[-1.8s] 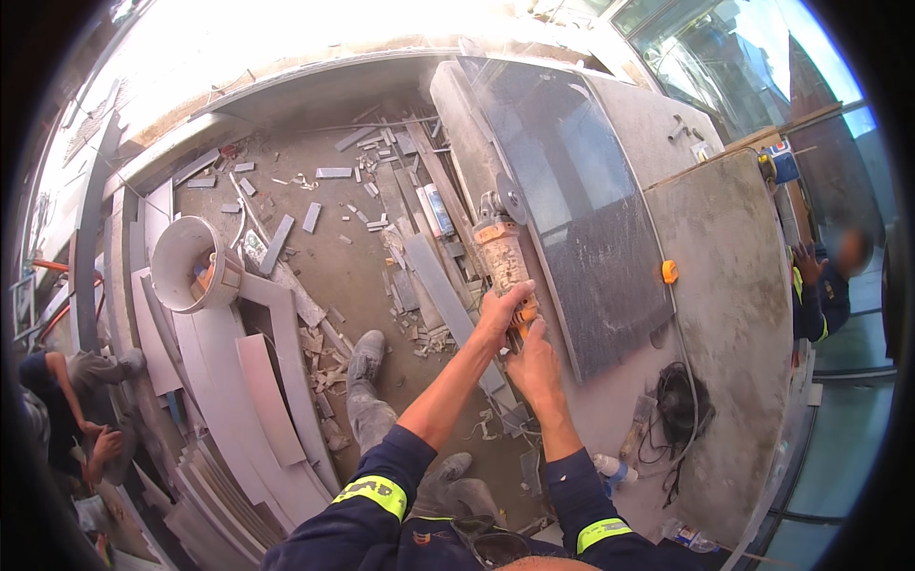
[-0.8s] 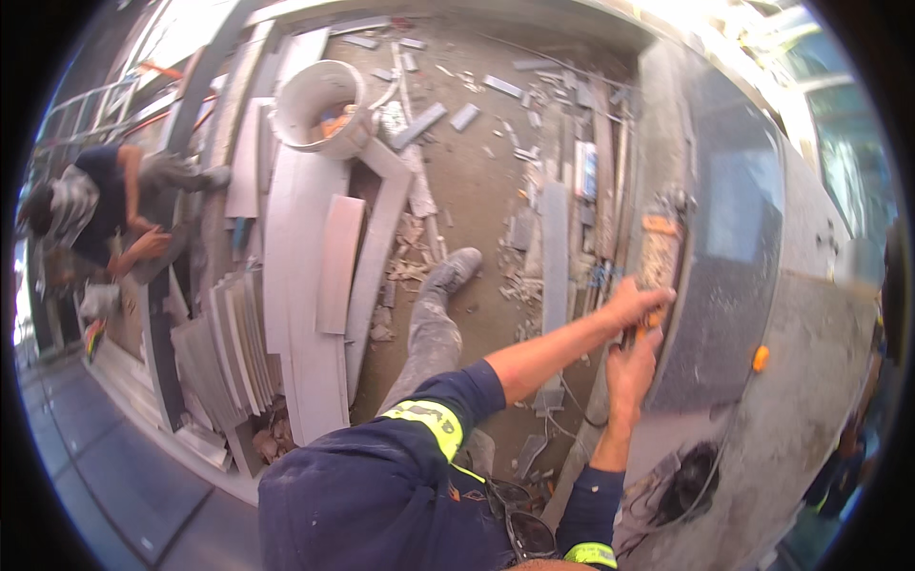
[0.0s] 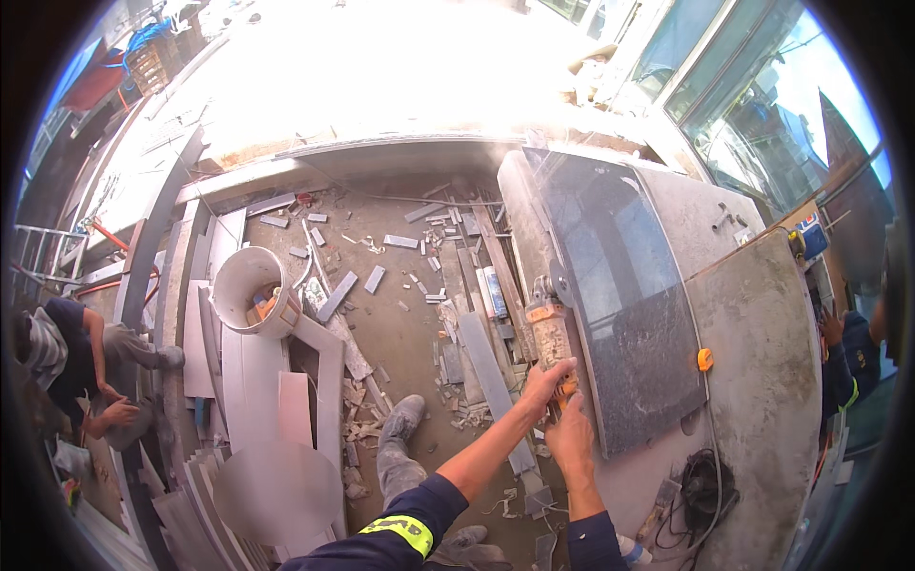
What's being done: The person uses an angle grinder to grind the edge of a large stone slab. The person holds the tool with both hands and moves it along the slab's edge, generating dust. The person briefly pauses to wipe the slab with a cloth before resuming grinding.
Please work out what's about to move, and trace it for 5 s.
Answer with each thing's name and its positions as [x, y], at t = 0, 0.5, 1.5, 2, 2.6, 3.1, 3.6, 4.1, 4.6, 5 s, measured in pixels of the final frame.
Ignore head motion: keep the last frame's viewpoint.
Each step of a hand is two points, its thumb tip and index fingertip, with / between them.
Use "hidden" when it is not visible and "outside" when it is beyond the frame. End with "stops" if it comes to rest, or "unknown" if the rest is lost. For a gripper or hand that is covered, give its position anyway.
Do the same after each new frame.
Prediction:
orange angle grinder: [552, 340] [548, 347] [553, 344] [547, 307] [555, 345] [555, 337] [549, 305] [555, 347] [553, 335] [548, 306]
left hand: [570, 361]/[568, 366] [567, 365]/[566, 371] [574, 365]/[575, 368] [567, 324]/[566, 331] [577, 366]/[572, 369] [576, 357]/[571, 360] [568, 321]/[567, 329] [568, 358]/[571, 364] [568, 346]/[569, 354] [564, 316]/[567, 327]
right hand: [551, 421]/[576, 396] [552, 426]/[575, 399] [554, 426]/[577, 406] [547, 391]/[572, 366] [556, 430]/[582, 406] [556, 421]/[581, 396] [549, 387]/[573, 364] [552, 434]/[579, 412] [553, 423]/[578, 400] [550, 394]/[574, 372]

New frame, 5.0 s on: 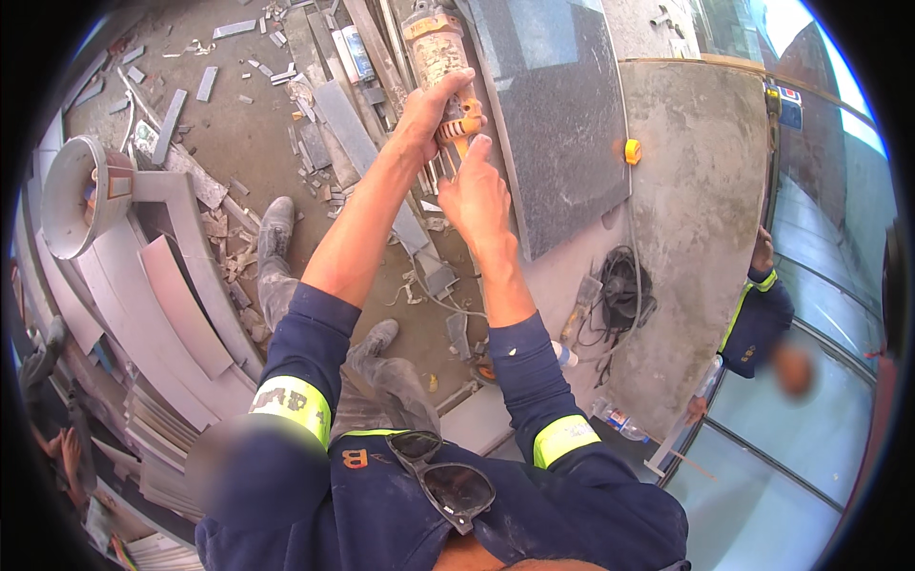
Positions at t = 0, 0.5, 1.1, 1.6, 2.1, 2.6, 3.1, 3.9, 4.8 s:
orange angle grinder: [440, 61] [449, 112] [441, 76] [448, 117] [442, 68] [447, 100] [443, 86] [453, 120] [444, 74]
left hand: [467, 75]/[467, 90] [474, 131]/[473, 140] [468, 92]/[466, 105] [479, 135]/[476, 142] [469, 83]/[465, 95] [477, 120]/[470, 128] [473, 104]/[469, 114] [482, 138]/[475, 145] [469, 94]/[467, 107]
right hand: [449, 180]/[480, 150] [450, 227]/[483, 203] [447, 201]/[477, 173] [459, 237]/[492, 204] [449, 193]/[478, 162] [457, 221]/[489, 189] [451, 210]/[482, 178] [453, 221]/[485, 204] [446, 193]/[476, 165]

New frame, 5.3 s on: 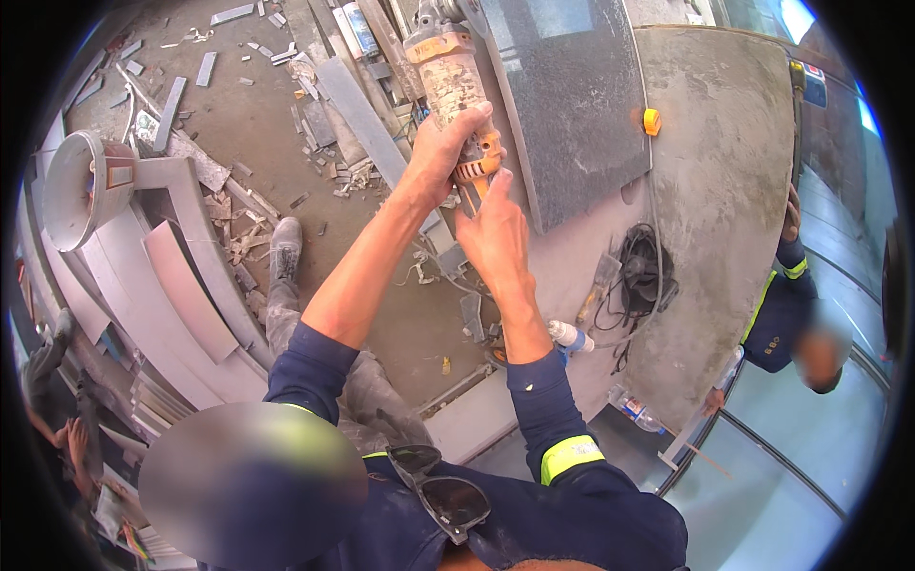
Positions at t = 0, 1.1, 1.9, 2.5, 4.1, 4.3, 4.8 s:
orange angle grinder: [455, 91] [443, 40] [441, 39] [455, 86] [446, 69] [443, 49] [453, 84]
left hand: [482, 110]/[483, 117] [474, 52]/[472, 66] [475, 51]/[473, 67] [489, 106]/[485, 114] [479, 86]/[472, 95] [475, 64]/[470, 75] [485, 100]/[476, 106]
right hand: [464, 211]/[494, 184] [454, 162]/[487, 130] [454, 158]/[483, 128] [469, 206]/[498, 177] [459, 191]/[491, 160] [454, 173]/[488, 141] [466, 213]/[498, 178]

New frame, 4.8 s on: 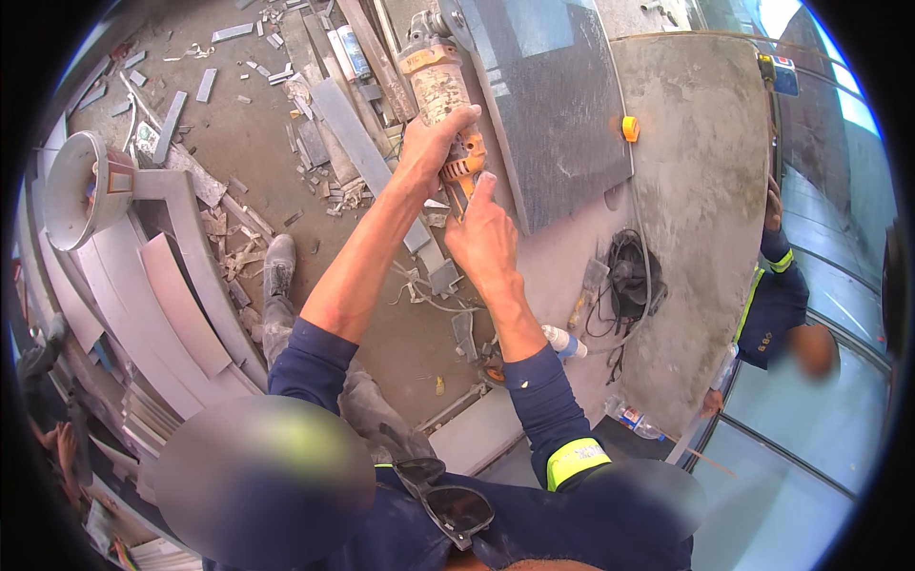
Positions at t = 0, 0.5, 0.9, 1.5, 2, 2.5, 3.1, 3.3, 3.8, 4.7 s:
orange angle grinder: [442, 96] [433, 58] [441, 108] [447, 117] [433, 57] [450, 130] [440, 93] [433, 61] [449, 116] [330, 250]
left hand: [471, 109]/[463, 117] [462, 73]/[455, 82] [470, 129]/[466, 134] [475, 137]/[473, 143] [463, 78]/[459, 90] [482, 154]/[476, 157] [474, 114]/[465, 120] [464, 81]/[459, 93] [482, 138]/[472, 141] [225, 231]/[239, 236]
right hand: [455, 217]/[485, 183] [442, 180]/[473, 144] [451, 231]/[483, 193] [461, 237]/[488, 204] [444, 181]/[474, 146] [463, 250]/[491, 215] [455, 213]/[483, 179] [445, 185]/[473, 153] [461, 233]/[489, 199] [357, 336]/[371, 307]

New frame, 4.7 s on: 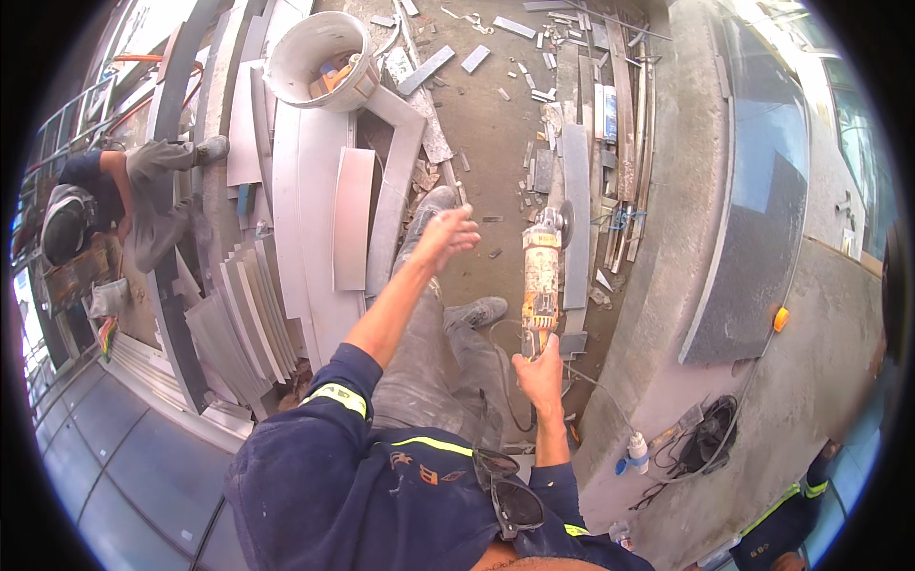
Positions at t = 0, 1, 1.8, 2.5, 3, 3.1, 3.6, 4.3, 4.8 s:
orange angle grinder: [540, 280] [567, 270] [566, 282] [583, 243] [594, 263] [591, 264] [671, 255] [688, 252] [695, 239]
white plastic bucket: [323, 63] [465, 154] [465, 332] [501, 320] stops
left hand: [467, 205]/[465, 212] [406, 151]/[409, 119] [447, 306]/[464, 302] [473, 291]/[477, 290] [587, 261]/[599, 257] [599, 259]/[604, 258] [682, 264]/[690, 260] [701, 253]/[708, 254] [713, 226]/[716, 235]
right hand: [519, 355]/[541, 340] [535, 328]/[558, 321] [541, 332]/[559, 323] [553, 295]/[571, 288] [564, 316]/[585, 305] [563, 318]/[584, 309] [637, 323]/[669, 314] [652, 319]/[685, 310] [669, 314]/[688, 301]

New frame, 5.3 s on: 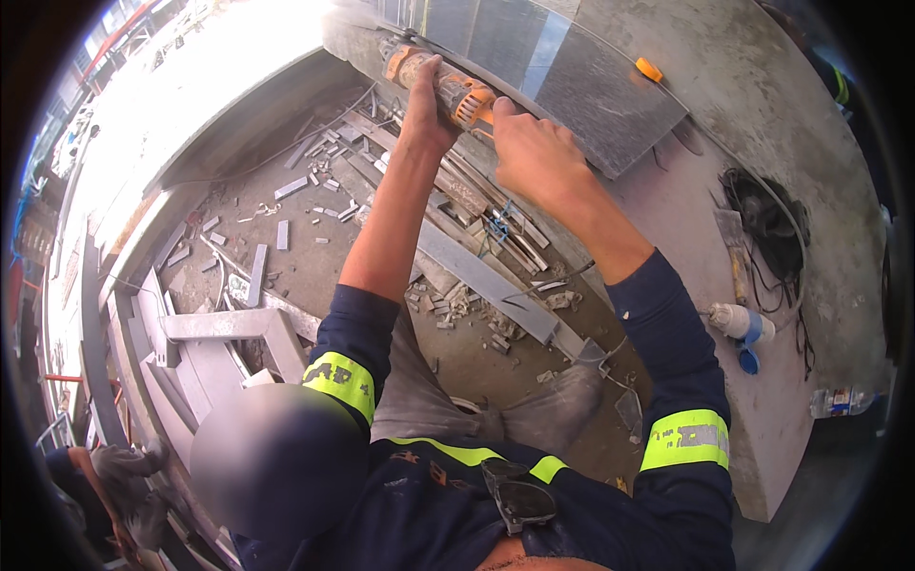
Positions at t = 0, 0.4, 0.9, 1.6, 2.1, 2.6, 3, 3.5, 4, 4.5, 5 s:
orange angle grinder: [442, 84] [463, 104] [460, 99] [442, 87] [468, 108] [486, 118] [464, 101] [441, 84] [484, 114] [448, 88] [477, 115]
left hand: [438, 59]/[461, 67] [456, 80]/[481, 83] [455, 76]/[483, 91] [438, 60]/[470, 73] [461, 82]/[481, 90] [479, 94]/[499, 102] [460, 75]/[484, 85] [439, 60]/[460, 73] [476, 89]/[494, 100] [445, 65]/[467, 76] [466, 87]/[484, 95]
right hand: [518, 152]/[512, 124] [549, 189]/[546, 154] [541, 176]/[534, 144] [513, 154]/[513, 129] [553, 190]/[548, 157] [577, 206]/[573, 178] [549, 183]/[542, 149] [513, 158]/[513, 128] [573, 205]/[569, 174] [523, 167]/[522, 136] [563, 201]/[557, 167]

